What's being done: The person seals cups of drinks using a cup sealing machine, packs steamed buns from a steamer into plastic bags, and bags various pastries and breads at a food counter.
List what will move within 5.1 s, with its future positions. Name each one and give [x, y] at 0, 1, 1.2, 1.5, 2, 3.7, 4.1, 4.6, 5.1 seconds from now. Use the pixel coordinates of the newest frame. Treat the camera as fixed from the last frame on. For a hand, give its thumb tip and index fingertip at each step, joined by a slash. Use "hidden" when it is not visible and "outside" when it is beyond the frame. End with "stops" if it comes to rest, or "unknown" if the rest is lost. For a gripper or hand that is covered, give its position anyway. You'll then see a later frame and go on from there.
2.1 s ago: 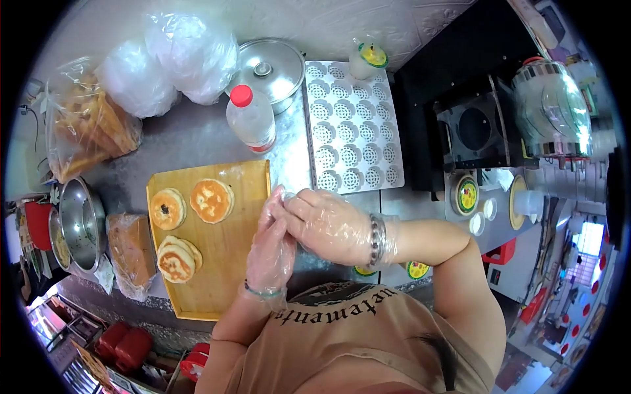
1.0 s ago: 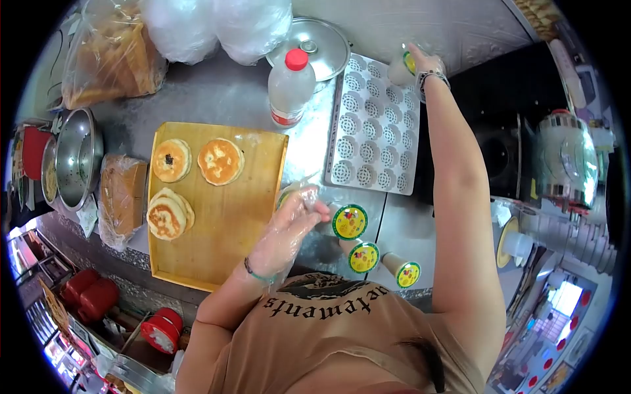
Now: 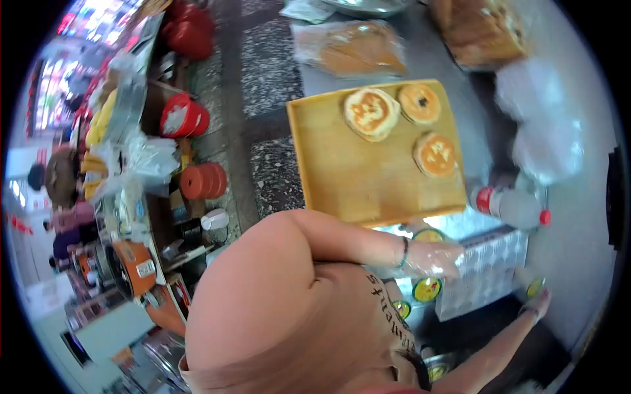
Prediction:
sealed drink cup in a clear bag: [529, 283] [543, 312] [517, 337] [353, 316] [135, 184] [91, 49] [86, 67] [101, 80] [100, 85]
sealed drink cup in a clear bag: [428, 237] [426, 246] [390, 263] [223, 232] [116, 196] [81, 68] [82, 78] [101, 94] [102, 96]
left hand: [452, 275]/[458, 266] [445, 288]/[450, 280] [396, 325]/[403, 316] [214, 308]/[228, 302] [106, 199]/[108, 199] [75, 69]/[75, 68] [74, 80]/[75, 82] [95, 92]/[96, 95] [96, 97]/[97, 99]
right hand: [549, 289]/[544, 284] [560, 335]/[562, 330] [548, 380]/[545, 376] outside [124, 163]/[125, 170] [89, 45]/[88, 46] [83, 68]/[84, 70] [96, 82]/[99, 84] [97, 85]/[99, 86]

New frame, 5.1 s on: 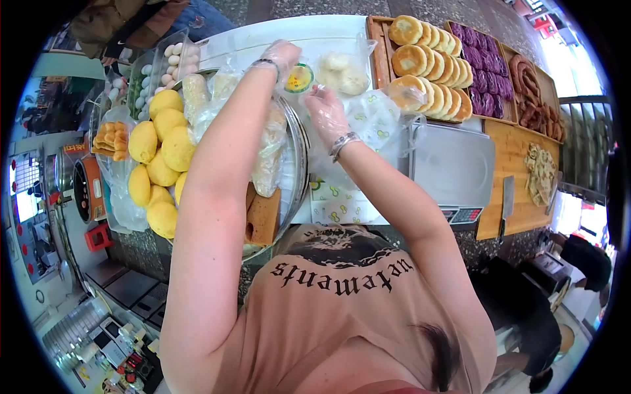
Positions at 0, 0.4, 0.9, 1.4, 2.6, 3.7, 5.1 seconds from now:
left hand: [296, 57]/[291, 60] [298, 59]/[292, 54] [248, 147]/[243, 114] [255, 265]/[255, 264] [268, 281]/[280, 278] [320, 274]/[332, 270] [208, 243]/[230, 210]
right hand: [305, 99]/[310, 94] [313, 100]/[318, 94] [356, 111]/[357, 99] [373, 201]/[375, 202] [270, 271]/[266, 269] [304, 269]/[303, 274] [285, 281]/[290, 274]

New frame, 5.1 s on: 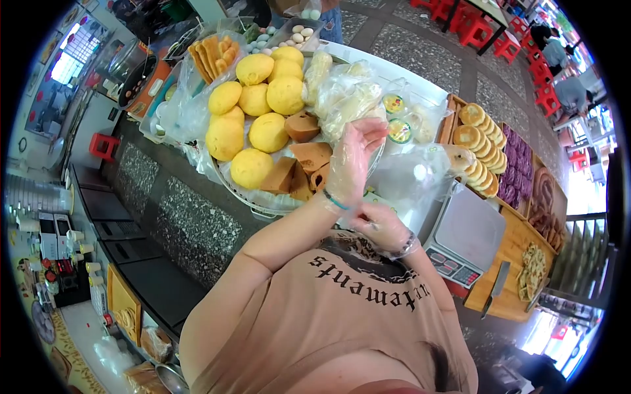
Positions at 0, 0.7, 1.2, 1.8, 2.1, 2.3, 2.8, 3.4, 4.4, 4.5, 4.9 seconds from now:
left hand: [352, 127]/[377, 121] [307, 216]/[304, 214] [311, 212]/[302, 209] [311, 213]/[304, 210] [311, 212]/[305, 209] [311, 212]/[304, 209] [312, 213]/[305, 210] [311, 214]/[304, 210] [388, 180]/[392, 159] [424, 173]/[431, 152] [397, 126]/[407, 121]
right hand: [354, 219]/[356, 219] [358, 197]/[355, 195] [353, 168]/[353, 167] [355, 169]/[354, 169] [355, 168]/[354, 168] [355, 169]/[354, 168] [355, 169]/[355, 168] [354, 167]/[355, 168] [415, 215]/[405, 200] [404, 221]/[391, 201] [395, 218]/[392, 219]

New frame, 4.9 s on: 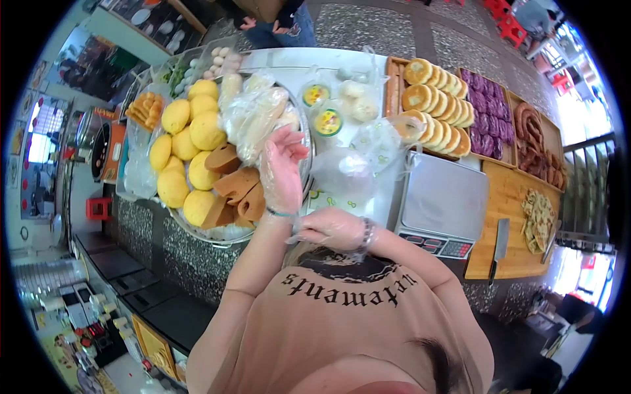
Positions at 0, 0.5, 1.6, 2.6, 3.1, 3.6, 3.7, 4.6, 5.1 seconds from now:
left hand: [268, 143]/[286, 129] [333, 181]/[358, 187] [307, 211]/[310, 199] [296, 205]/[300, 193] [298, 196]/[304, 186] [308, 208]/[314, 197] [304, 210]/[309, 200] [326, 106]/[327, 81] [333, 119]/[333, 98]
right hand: [302, 236]/[304, 235] [361, 181]/[313, 207] [348, 133]/[338, 122] [355, 85]/[356, 82] [362, 123]/[363, 120] [316, 117]/[317, 91] [315, 118]/[316, 96] [407, 201]/[409, 186] [394, 195]/[399, 175]

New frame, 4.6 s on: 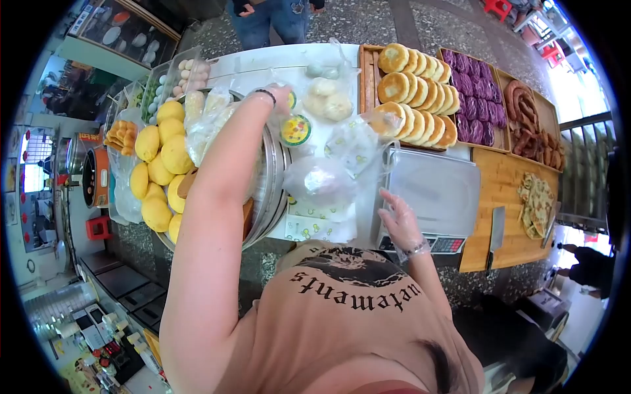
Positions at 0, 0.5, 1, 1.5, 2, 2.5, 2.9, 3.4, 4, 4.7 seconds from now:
empty clear plastic bag: [319, 181] [319, 181] [313, 185] [309, 179] [319, 185] [402, 187] [367, 196] [385, 241] [384, 209] [388, 220]
left hand: [289, 115]/[289, 86] [289, 136]/[288, 112] [310, 194]/[303, 169] [300, 194]/[287, 164] [282, 190]/[280, 176] [304, 210]/[301, 180] [352, 182]/[353, 173] [339, 223]/[327, 215] [332, 222]/[336, 187] [335, 236]/[343, 226]
right hand: [382, 212]/[385, 194] [367, 206]/[373, 183] [308, 186]/[306, 165] [316, 184]/[314, 177] [352, 177]/[353, 175] [428, 184]/[428, 181] [390, 225]/[424, 206] [441, 247]/[440, 240] [441, 230]/[446, 220] [441, 224]/[448, 218]

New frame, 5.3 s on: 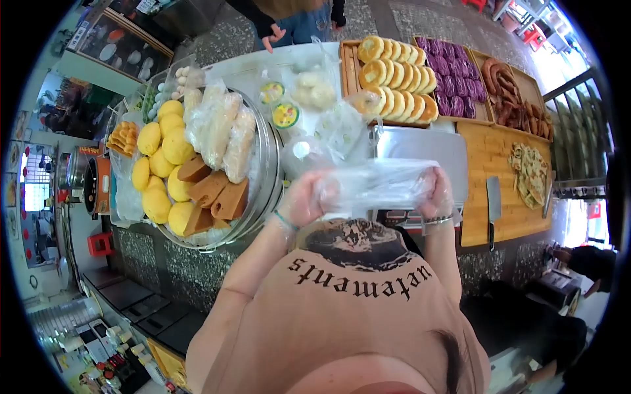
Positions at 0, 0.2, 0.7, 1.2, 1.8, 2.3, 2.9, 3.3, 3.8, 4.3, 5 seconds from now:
empty clear plastic bag: [377, 185] [379, 190] [335, 206] [321, 197] [324, 201] [320, 212] [317, 220] [326, 201] [328, 194] [341, 202] [325, 192]
small bag of pale green eggs: [307, 65] [307, 65] [307, 65] [307, 65] [300, 64] [303, 71] [273, 84] [272, 73] stops
round pancake in a clear bag: [366, 102] [366, 102] [366, 102] [366, 102] [366, 102] [366, 102] [366, 102] [366, 102] [371, 98] [371, 106] [351, 129]
left hand: [322, 176]/[332, 173] [338, 202]/[333, 196] [299, 222]/[297, 224] [290, 216]/[287, 215] [292, 222]/[291, 219] [290, 233]/[292, 230] [292, 229]/[294, 229] [296, 217]/[294, 212] [300, 208]/[293, 212] [313, 215]/[308, 219] [298, 212]/[294, 205]
right hand: [432, 167]/[429, 169] [427, 167]/[423, 169] [280, 117]/[272, 89] unknown

